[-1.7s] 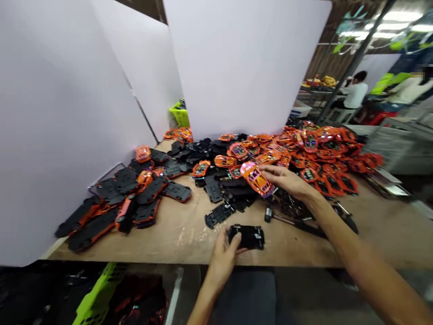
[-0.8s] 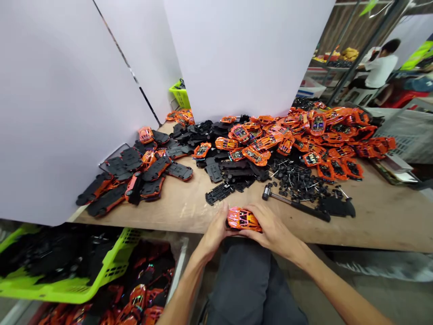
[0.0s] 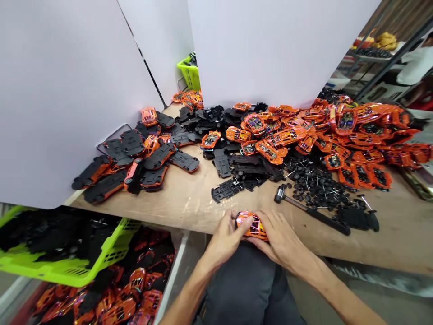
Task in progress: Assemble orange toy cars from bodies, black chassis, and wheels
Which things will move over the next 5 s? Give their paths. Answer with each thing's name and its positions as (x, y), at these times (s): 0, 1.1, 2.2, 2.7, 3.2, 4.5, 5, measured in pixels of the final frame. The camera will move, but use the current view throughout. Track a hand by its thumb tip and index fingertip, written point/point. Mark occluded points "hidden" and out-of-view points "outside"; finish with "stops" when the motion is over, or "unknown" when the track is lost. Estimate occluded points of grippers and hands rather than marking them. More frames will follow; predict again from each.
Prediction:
orange toy car body: (252, 226) (279, 226) (275, 226) (277, 226) (273, 250) (254, 269) (278, 287)
black toy car chassis: hidden (279, 219) (270, 233) (278, 234) (285, 259) (266, 254) (271, 263)
small black-handled mallet: (309, 209) (309, 209) (309, 209) (309, 209) (301, 209) (290, 229) (311, 226)
left hand: (252, 218)/(243, 221) (277, 229)/(275, 225) (291, 234)/(276, 221) (272, 222)/(273, 225) (282, 268)/(274, 254) (263, 253)/(275, 248) (278, 263)/(279, 258)
right hand: (250, 238)/(251, 214) (286, 229)/(282, 220) (284, 230)/(281, 221) (280, 227)/(281, 222) (295, 219)/(291, 212) (298, 230)/(281, 219) (307, 221)/(297, 211)

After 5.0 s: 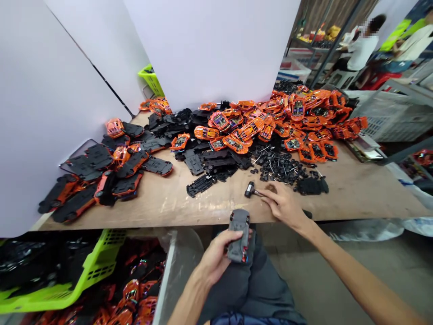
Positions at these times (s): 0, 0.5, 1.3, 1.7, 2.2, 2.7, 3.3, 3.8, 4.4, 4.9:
orange toy car body: (245, 253) (240, 207) (240, 213) (227, 205) (213, 215) (87, 132) hidden hidden hidden hidden
black toy car chassis: (238, 236) (239, 212) (231, 219) (222, 214) (209, 216) (106, 137) stops
black toy car chassis: hidden hidden hidden hidden hidden hidden (195, 152) (211, 190) (227, 200) (220, 206)
left hand: (243, 234)/(247, 231) (241, 217)/(238, 203) (241, 222)/(238, 209) (242, 215)/(234, 212) (209, 208)/(216, 200) (117, 135)/(100, 136) (201, 140)/(196, 138) (215, 185)/(209, 176) (220, 195)/(212, 199) (218, 198)/(211, 202)
right hand: (267, 196)/(260, 190) (246, 214)/(250, 202) (255, 217)/(250, 211) (265, 200)/(263, 185) (262, 198)/(258, 195) (263, 201)/(258, 195) (227, 157)/(223, 157) (262, 151)/(262, 153) (267, 161)/(264, 162) (220, 194)/(216, 176)

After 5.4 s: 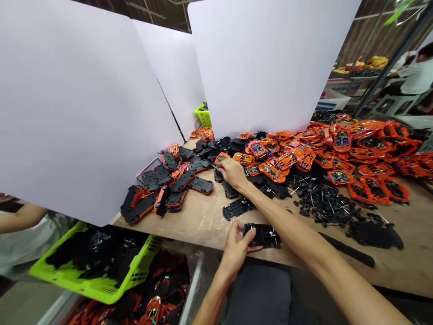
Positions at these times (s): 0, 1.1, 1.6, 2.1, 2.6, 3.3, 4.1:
orange toy car body: (221, 160) (265, 235) (260, 235) (279, 242) (288, 245) (283, 235) (280, 244)
black toy car chassis: (261, 236) (255, 245) (247, 235) (279, 233) (303, 242) (290, 244) (281, 249)
left hand: (258, 227)/(246, 231) (247, 213)/(252, 227) (259, 225)/(250, 229) (279, 246)/(278, 236) (294, 258)/(291, 247) (302, 248)/(284, 234) (275, 237)/(278, 238)
right hand: (218, 169)/(217, 167) (268, 249)/(263, 223) (263, 245)/(256, 224) (293, 243)/(291, 236) (295, 243)/(292, 238) (296, 261)/(310, 228) (285, 245)/(286, 239)

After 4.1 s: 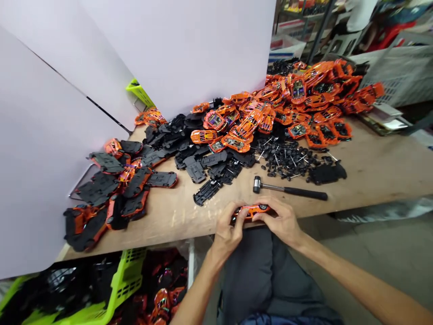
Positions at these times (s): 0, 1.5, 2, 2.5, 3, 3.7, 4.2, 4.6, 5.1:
orange toy car body: (253, 212) (238, 252) (239, 253) (244, 213) (252, 212) (251, 220) (167, 199) hidden hidden
black toy car chassis: (252, 219) (250, 233) (250, 233) (242, 216) (244, 220) (246, 224) (184, 197) (126, 168) (126, 168)
black toy car chassis: hidden hidden hidden hidden hidden hidden hidden (161, 178) (233, 204)
left hand: (244, 211)/(248, 210) (244, 237)/(256, 230) (249, 234)/(257, 231) (253, 222)/(245, 208) (252, 217)/(252, 205) (244, 226)/(237, 209) (145, 190)/(134, 180) (157, 167)/(158, 163) (227, 190)/(224, 192)
right hand: (256, 214)/(256, 208) (280, 207)/(257, 200) (280, 200)/(266, 194) (257, 224)/(261, 210) (264, 210)/(260, 204) (258, 229)/(249, 225) (201, 195)/(201, 188) (189, 176)/(187, 167) (255, 162)/(256, 162)

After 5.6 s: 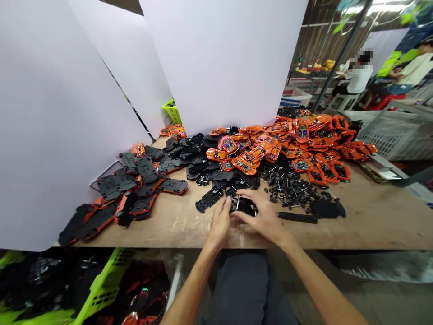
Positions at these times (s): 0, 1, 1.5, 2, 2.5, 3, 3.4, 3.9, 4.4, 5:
black toy car chassis: (242, 207) (223, 221) (220, 236) (211, 244) (215, 236) (258, 225) (263, 225) (272, 229) (248, 239) (249, 229)
orange toy car body: (244, 166) (248, 171) (247, 214) (226, 232) (231, 235) (258, 233) (260, 231) (262, 232) (247, 233) (250, 235)
left hand: (230, 197)/(233, 199) (216, 213)/(215, 216) (216, 224)/(214, 227) (202, 220)/(217, 228) (224, 230)/(222, 232) (255, 238)/(255, 227) (259, 236)/(260, 228) (260, 236)/(262, 230) (252, 231)/(247, 225) (246, 227)/(245, 229)
right hand: (240, 211)/(240, 195) (253, 166)/(249, 168) (240, 213)/(229, 202) (227, 244)/(216, 223) (227, 253)/(225, 226) (267, 234)/(264, 225) (264, 228)/(264, 226) (266, 232)/(268, 226) (261, 233)/(253, 225) (255, 234)/(255, 226)

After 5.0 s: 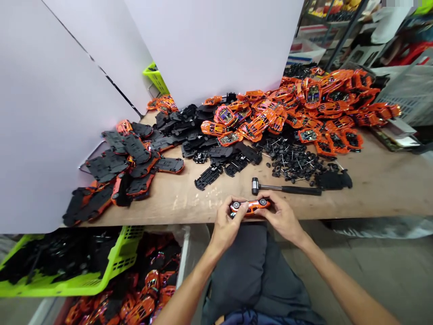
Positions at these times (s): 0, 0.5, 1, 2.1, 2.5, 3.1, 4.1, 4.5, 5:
small black-handled mallet: (286, 189) (286, 189) (283, 188) (282, 189) (283, 205) (286, 186) stops
black toy car chassis: (249, 203) (252, 211) (246, 221) (243, 226) (243, 226) (241, 212) (253, 217) (224, 217) (115, 141)
orange toy car body: (250, 209) (252, 205) (238, 218) (234, 241) (233, 241) (242, 206) (256, 206) (232, 212) (133, 148)
left hand: (246, 202)/(245, 203) (249, 208)/(248, 209) (253, 234)/(253, 226) (242, 229)/(251, 220) (242, 228)/(249, 220) (248, 216)/(241, 199) unknown
right hand: (255, 208)/(255, 200) (256, 206)/(255, 202) (273, 193)/(269, 186) (275, 200)/(258, 191) (281, 205)/(262, 197) (254, 219)/(259, 207) (257, 209)/(259, 183) (281, 191)/(280, 182) (279, 192)/(276, 185)

